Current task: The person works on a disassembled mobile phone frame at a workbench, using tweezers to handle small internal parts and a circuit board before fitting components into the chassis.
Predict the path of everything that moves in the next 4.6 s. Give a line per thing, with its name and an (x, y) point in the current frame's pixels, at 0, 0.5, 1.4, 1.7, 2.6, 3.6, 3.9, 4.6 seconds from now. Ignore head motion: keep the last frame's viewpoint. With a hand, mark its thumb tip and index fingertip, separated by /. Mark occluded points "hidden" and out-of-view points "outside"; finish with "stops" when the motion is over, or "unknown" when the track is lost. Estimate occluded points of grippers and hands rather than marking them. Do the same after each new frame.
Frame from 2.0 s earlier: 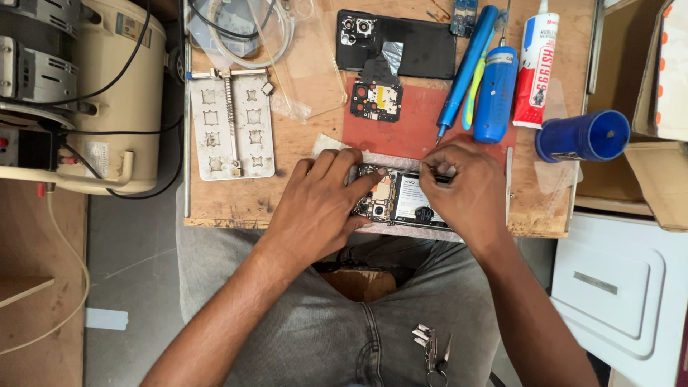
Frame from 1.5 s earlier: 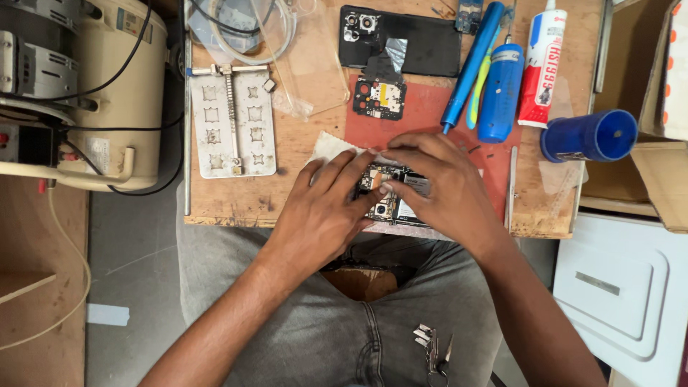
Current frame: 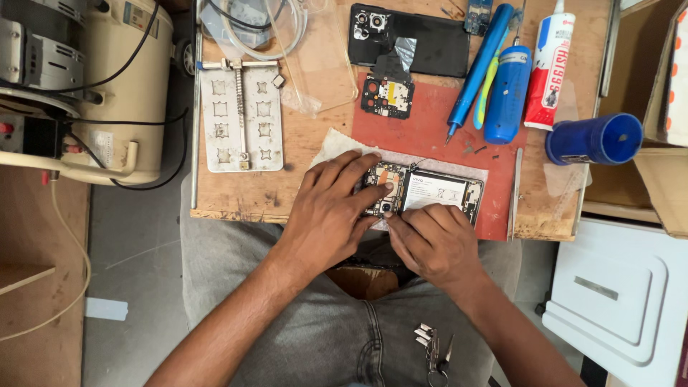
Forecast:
left hand: (373, 222)/(384, 189) (373, 224)/(386, 191) (377, 234)/(382, 191) (378, 233)/(384, 192) (379, 238)/(383, 191) (380, 243)/(383, 196) (380, 245)/(385, 194) (387, 242)/(390, 186)
right hand: (392, 226)/(388, 215) (394, 230)/(392, 220) (408, 208)/(400, 193) (401, 207)/(401, 200) (416, 215)/(405, 200) (417, 232)/(415, 213) (433, 186)/(435, 169) (406, 200)/(404, 187)

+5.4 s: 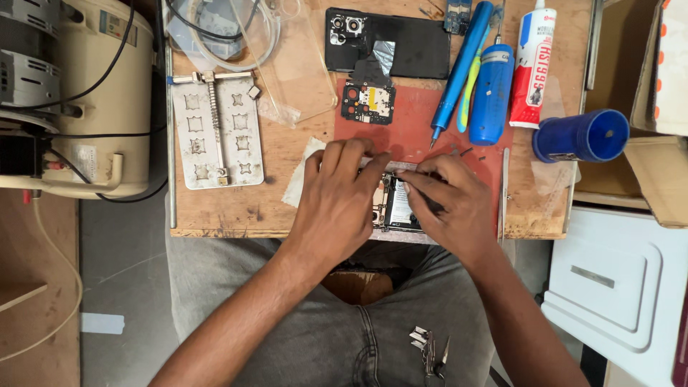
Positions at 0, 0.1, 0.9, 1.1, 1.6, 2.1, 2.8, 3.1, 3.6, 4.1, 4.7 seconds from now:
left hand: (366, 191)/(386, 154) (361, 179)/(388, 149) (376, 173)/(370, 164) (371, 175)/(367, 165) (365, 173)/(363, 164) (366, 172)/(360, 164) (361, 180)/(358, 174) (362, 181)/(359, 175) (363, 177)/(360, 171) (363, 178)/(359, 171) (364, 187)/(359, 184)
right hand: (409, 186)/(404, 172) (407, 187)/(401, 173) (395, 182)/(398, 161) (396, 172)/(396, 165) (397, 176)/(394, 163) (401, 175)/(394, 164) (395, 176)/(397, 169) stops

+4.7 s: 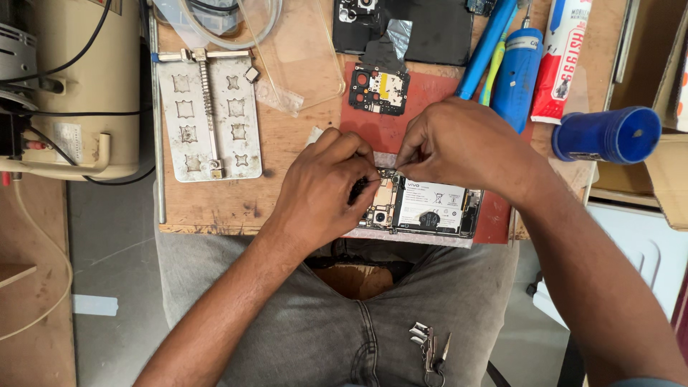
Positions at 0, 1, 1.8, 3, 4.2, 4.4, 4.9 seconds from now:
left hand: (373, 187)/(367, 183) (373, 184)/(369, 179) (373, 180)/(371, 172) (372, 188)/(368, 181) (370, 187)/(367, 180) (369, 187)/(367, 180) (353, 183)/(347, 165)
right hand: (406, 175)/(409, 163) (403, 179)/(410, 169) (398, 179)/(402, 168) (394, 178)/(405, 168) (393, 179)/(402, 166) stops

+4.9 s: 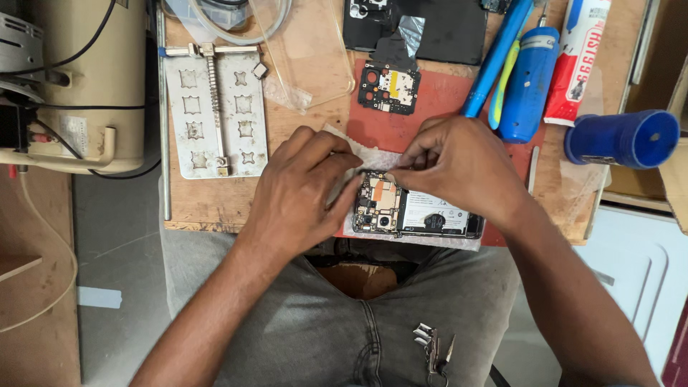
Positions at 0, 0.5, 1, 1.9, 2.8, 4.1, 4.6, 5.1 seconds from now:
left hand: (358, 183)/(352, 164) (390, 217)/(350, 187) (391, 212)/(356, 179) (399, 206)/(377, 176) (401, 206)/(380, 172) (381, 189)/(381, 170) stops
right hand: (393, 181)/(412, 168) (392, 180)/(389, 165) (393, 183)/(392, 171) (408, 191)/(400, 176) (405, 187)/(401, 169) (397, 187)/(395, 167) (399, 186)/(396, 173) (399, 186)/(397, 173)

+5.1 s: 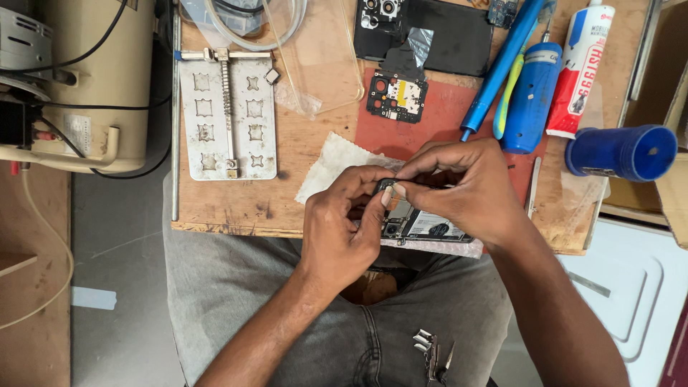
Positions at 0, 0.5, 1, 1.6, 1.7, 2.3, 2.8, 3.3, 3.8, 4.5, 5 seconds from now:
right hand: (403, 190)/(402, 178) (403, 188)/(398, 178) (409, 191)/(397, 174) (409, 189)/(404, 173) (410, 187)/(406, 171) (439, 183)/(431, 167) (421, 184)/(419, 172) (420, 187)/(417, 173) (416, 185)/(413, 175) (411, 184)/(411, 174) (409, 184)/(410, 174)

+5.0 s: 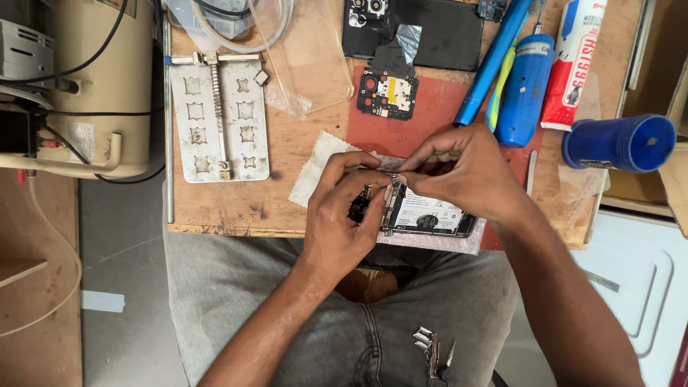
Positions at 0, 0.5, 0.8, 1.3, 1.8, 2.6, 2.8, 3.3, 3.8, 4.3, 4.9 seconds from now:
metal tweezers: (531, 174) (531, 174) (531, 174) (531, 174) (531, 174) (531, 174) (531, 174) (531, 174) (641, 203) (477, 219) (439, 231)
left hand: (382, 192)/(386, 179) (381, 192)/(385, 180) (380, 193)/(384, 181) (382, 191)/(384, 181) (377, 184)/(375, 165) (377, 184)/(375, 164) (378, 189)/(379, 172) (374, 196)/(379, 171) (371, 194)/(374, 170) (374, 204)/(377, 179) (376, 203)/(376, 178)
right hand: (405, 181)/(405, 170) (402, 182)/(405, 175) (402, 182)/(404, 174) (398, 183)/(404, 174) (398, 183)/(404, 174) (404, 176)/(403, 171) (408, 177)/(402, 170) (544, 202)/(558, 189) (562, 220)/(573, 209) (426, 200)/(439, 192) (400, 204)/(419, 204)

